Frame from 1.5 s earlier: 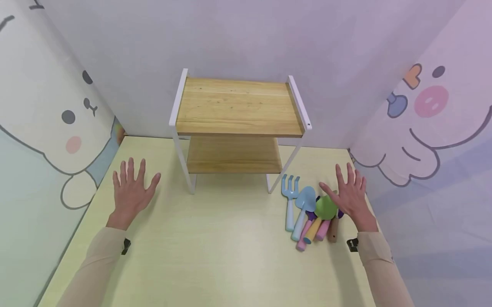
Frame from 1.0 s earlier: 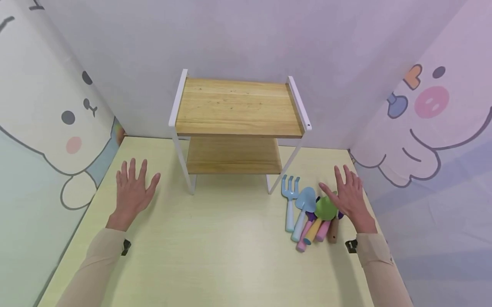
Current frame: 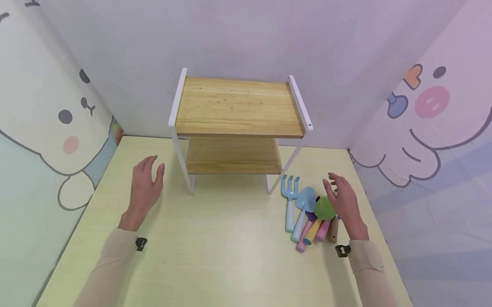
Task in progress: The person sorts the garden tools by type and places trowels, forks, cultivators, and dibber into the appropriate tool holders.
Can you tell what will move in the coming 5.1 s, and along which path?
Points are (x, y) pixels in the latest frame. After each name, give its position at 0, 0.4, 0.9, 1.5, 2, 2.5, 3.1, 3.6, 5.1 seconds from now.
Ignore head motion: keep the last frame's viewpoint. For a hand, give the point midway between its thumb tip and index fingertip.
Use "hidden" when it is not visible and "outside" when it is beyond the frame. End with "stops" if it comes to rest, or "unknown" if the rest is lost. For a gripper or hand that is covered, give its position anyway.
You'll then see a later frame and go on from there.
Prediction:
light blue garden fork: (290, 202) (290, 202) (290, 202) (290, 202) (290, 202) (290, 202) (290, 202) (290, 202) (301, 198)
left hand: (156, 163) (160, 159) (162, 157) (165, 154) (169, 152) (176, 151) stops
right hand: (330, 180) (324, 182) (317, 184) (309, 189) (302, 195) (295, 201) (290, 208) (291, 209) (302, 208)

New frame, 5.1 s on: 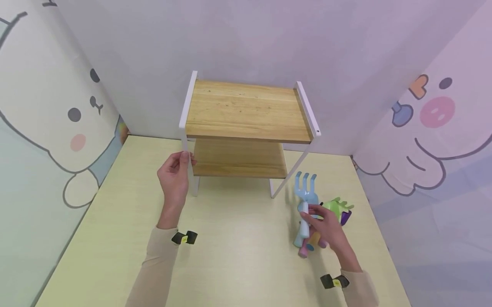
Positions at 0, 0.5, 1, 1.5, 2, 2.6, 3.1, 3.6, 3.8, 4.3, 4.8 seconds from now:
light blue garden fork: (305, 203) (310, 203) (314, 204) (316, 204) (316, 201) (308, 193) (298, 180) (292, 166) (289, 160) (280, 148) (271, 135)
right hand: (306, 212) (310, 213) (314, 217) (316, 218) (316, 216) (309, 210) (301, 197) (295, 181) (292, 175) (284, 163) (274, 147)

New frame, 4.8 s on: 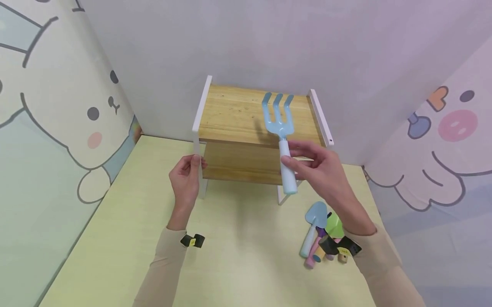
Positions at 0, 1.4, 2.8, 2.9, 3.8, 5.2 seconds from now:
light blue garden fork: (283, 141) (259, 115) (237, 110) (236, 110) (228, 107) (228, 108)
right hand: (286, 153) (259, 123) (235, 115) (234, 115) (227, 110) (261, 127)

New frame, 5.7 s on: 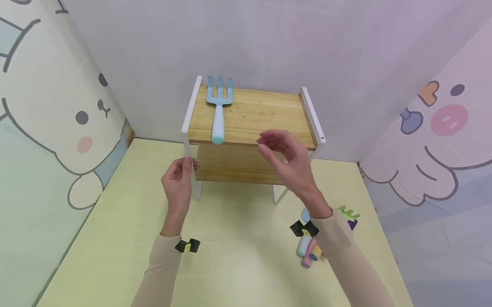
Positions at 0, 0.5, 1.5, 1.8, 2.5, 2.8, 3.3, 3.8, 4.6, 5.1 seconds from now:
right hand: (262, 143) (270, 160) (279, 185) (283, 190) (289, 204) (289, 208) (288, 216) (294, 221) (306, 228) (309, 234)

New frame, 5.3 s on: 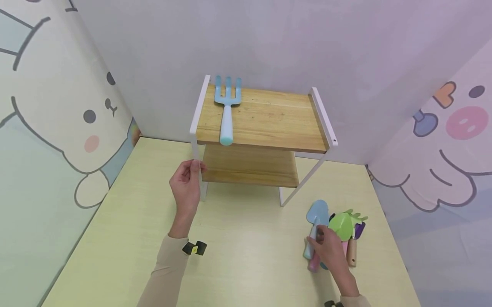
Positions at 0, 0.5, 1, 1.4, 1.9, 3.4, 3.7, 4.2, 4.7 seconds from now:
light blue garden trowel: (314, 228) (310, 225) (310, 225) (311, 225) (312, 226) (306, 227) (301, 225) (294, 219) (284, 208)
right hand: (316, 238) (312, 236) (312, 235) (313, 235) (314, 237) (307, 242) (302, 240) (294, 234) (285, 224)

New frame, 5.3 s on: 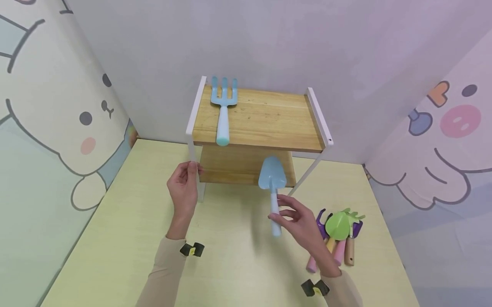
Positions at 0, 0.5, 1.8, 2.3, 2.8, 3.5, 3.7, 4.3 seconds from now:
light blue garden trowel: (274, 195) (267, 184) (252, 166) (244, 160) (237, 157) (227, 154) (226, 154) (222, 154)
right hand: (275, 210) (268, 199) (252, 174) (244, 167) (235, 163) (225, 159) (222, 159) (218, 158)

